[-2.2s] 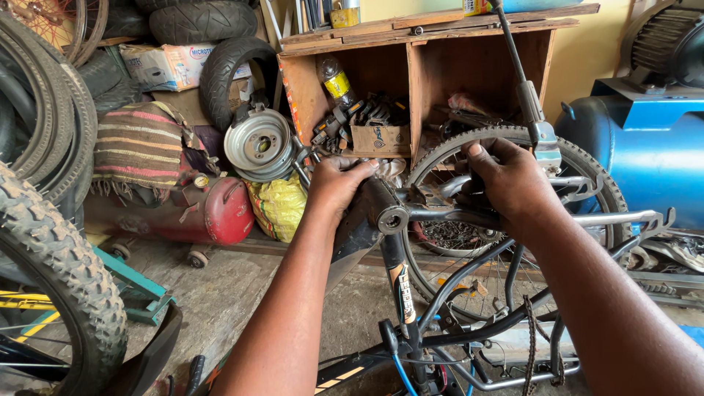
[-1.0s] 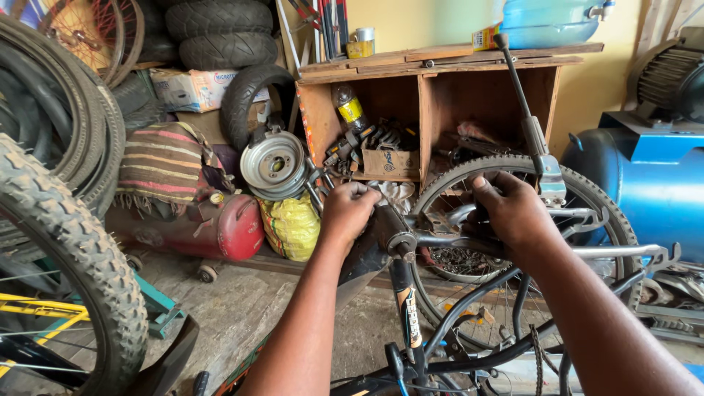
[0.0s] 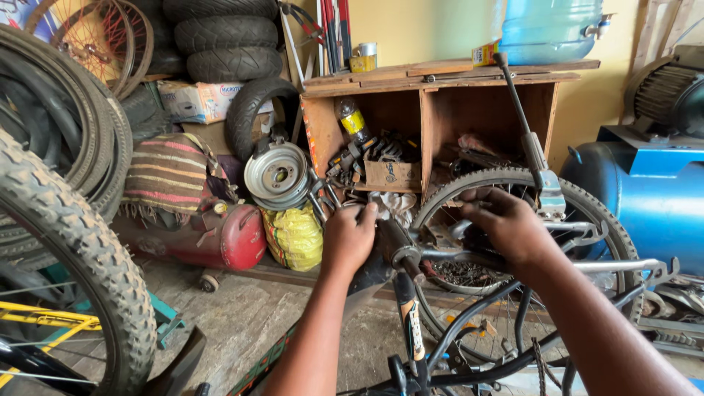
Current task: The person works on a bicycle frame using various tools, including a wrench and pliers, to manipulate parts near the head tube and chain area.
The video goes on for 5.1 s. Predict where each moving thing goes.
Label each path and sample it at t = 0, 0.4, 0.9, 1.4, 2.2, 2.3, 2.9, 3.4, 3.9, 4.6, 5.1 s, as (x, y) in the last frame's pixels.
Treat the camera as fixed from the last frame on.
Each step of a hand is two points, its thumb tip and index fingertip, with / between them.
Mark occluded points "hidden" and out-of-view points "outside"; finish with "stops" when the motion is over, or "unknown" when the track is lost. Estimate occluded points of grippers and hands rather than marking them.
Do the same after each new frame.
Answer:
dark steel bottom bracket spindle: (414, 271) (419, 275) (419, 275) (419, 275) (422, 273) (413, 270) (406, 281) (393, 290) (400, 297) (401, 293) (406, 289)
round metal bearing cup: hidden (409, 200) (392, 212) (389, 215) (400, 210) (393, 205) (374, 229) (373, 225) (377, 227) (381, 233) (384, 232)
left hand: (376, 203)/(366, 216) (376, 220)/(376, 223) (425, 266)/(383, 247) (440, 262)/(389, 238) (427, 257)/(405, 236) (422, 259)/(399, 238) (415, 264)/(401, 267) (402, 273)/(392, 282) (409, 275)/(400, 285) (409, 272)/(400, 282) (414, 269)/(406, 279)
right hand: (466, 207)/(461, 203) (412, 211)/(404, 186) (400, 226)/(383, 206) (397, 229)/(378, 208) (403, 223)/(387, 203) (399, 224)/(384, 204) (388, 240)/(361, 231) (387, 221)/(362, 218) (390, 223)/(365, 220) (392, 230)/(366, 230) (395, 233)/(370, 237)

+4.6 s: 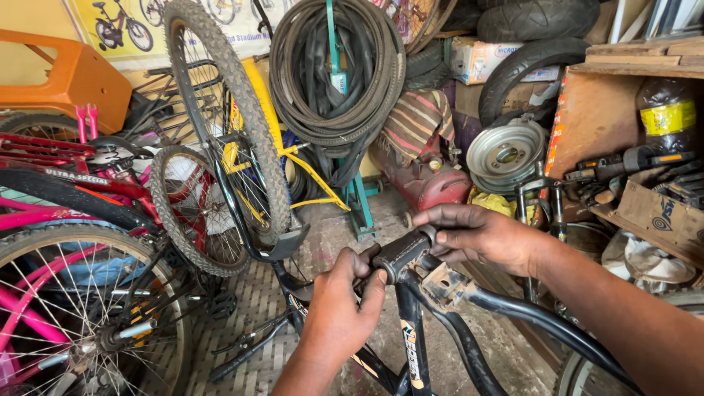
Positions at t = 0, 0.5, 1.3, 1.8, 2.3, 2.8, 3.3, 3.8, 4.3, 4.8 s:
right hand: (439, 239)/(417, 222) (436, 243)/(414, 231) (431, 237)/(412, 233) (430, 236)/(410, 234) (429, 234)/(412, 232) (427, 225)/(415, 226) stops

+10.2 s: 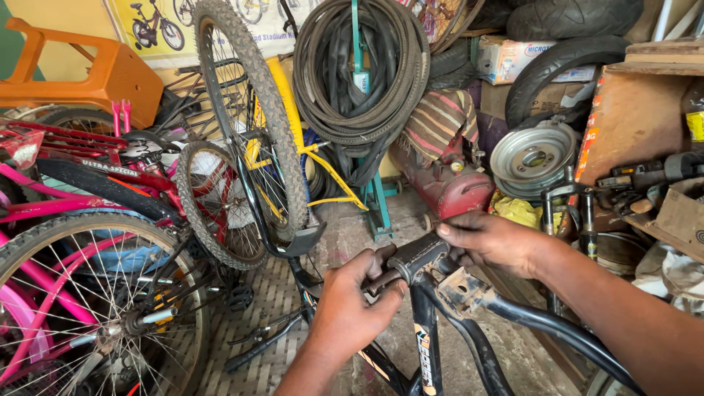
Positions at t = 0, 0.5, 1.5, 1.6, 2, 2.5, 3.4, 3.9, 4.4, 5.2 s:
red-handled water pump pliers: hidden hidden hidden hidden hidden hidden hidden hidden outside (369, 204)
left hand: (401, 282)/(375, 281) (403, 284)/(376, 280) (405, 289)/(386, 257) (404, 289)/(386, 256) (404, 292)/(385, 262) (412, 295)/(385, 263) (336, 334)/(323, 300) outside outside (332, 253)/(322, 213)
right hand: (437, 232)/(429, 235) (441, 230)/(435, 233) (447, 229)/(437, 230) (450, 236)/(434, 233) (446, 233)/(438, 233) (456, 234)/(443, 229) (348, 215)/(369, 204) unknown

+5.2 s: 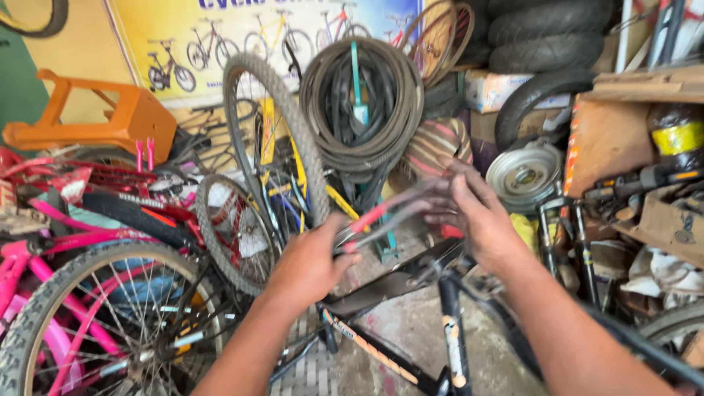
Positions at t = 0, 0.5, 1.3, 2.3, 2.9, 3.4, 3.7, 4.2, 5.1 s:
red-handled water pump pliers: (383, 220) (420, 160) (447, 173) (533, 188) (507, 203) (489, 204) (437, 186) (491, 214) (450, 189)
left hand: (353, 261)/(344, 228) (406, 155)/(375, 141) (422, 137)/(429, 145) (450, 216)/(449, 208) (438, 231)/(434, 224) (428, 229)/(433, 238) (437, 229)/(441, 240) (439, 232)/(440, 240) (434, 230)/(440, 246)
right hand: (454, 180)/(435, 172) (467, 219)/(450, 209) (514, 231)/(495, 213) (684, 148)/(615, 150) (628, 159)/(570, 164) (578, 124)/(534, 147) (433, 94)/(422, 133) (569, 135)/(526, 163) (465, 98)/(452, 130)

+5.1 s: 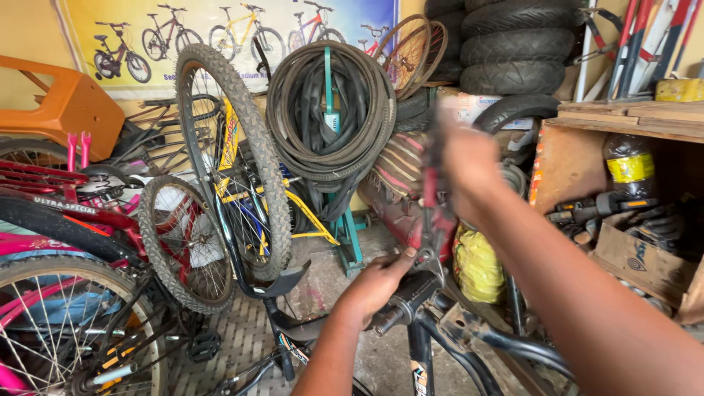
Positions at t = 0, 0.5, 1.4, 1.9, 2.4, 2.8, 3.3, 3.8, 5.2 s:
red-handled water pump pliers: (430, 209) (489, 244) (488, 240) (420, 206) (476, 238) (429, 205) (463, 223) (458, 219) (434, 209)
right hand: (448, 109)/(432, 143) (617, 174)/(551, 197) (608, 175)/(543, 197) (405, 102)/(397, 144) (571, 132)/(523, 177) (431, 100)/(415, 138) (542, 111)/(507, 160) (515, 118)/(478, 153) (433, 89)/(414, 127)

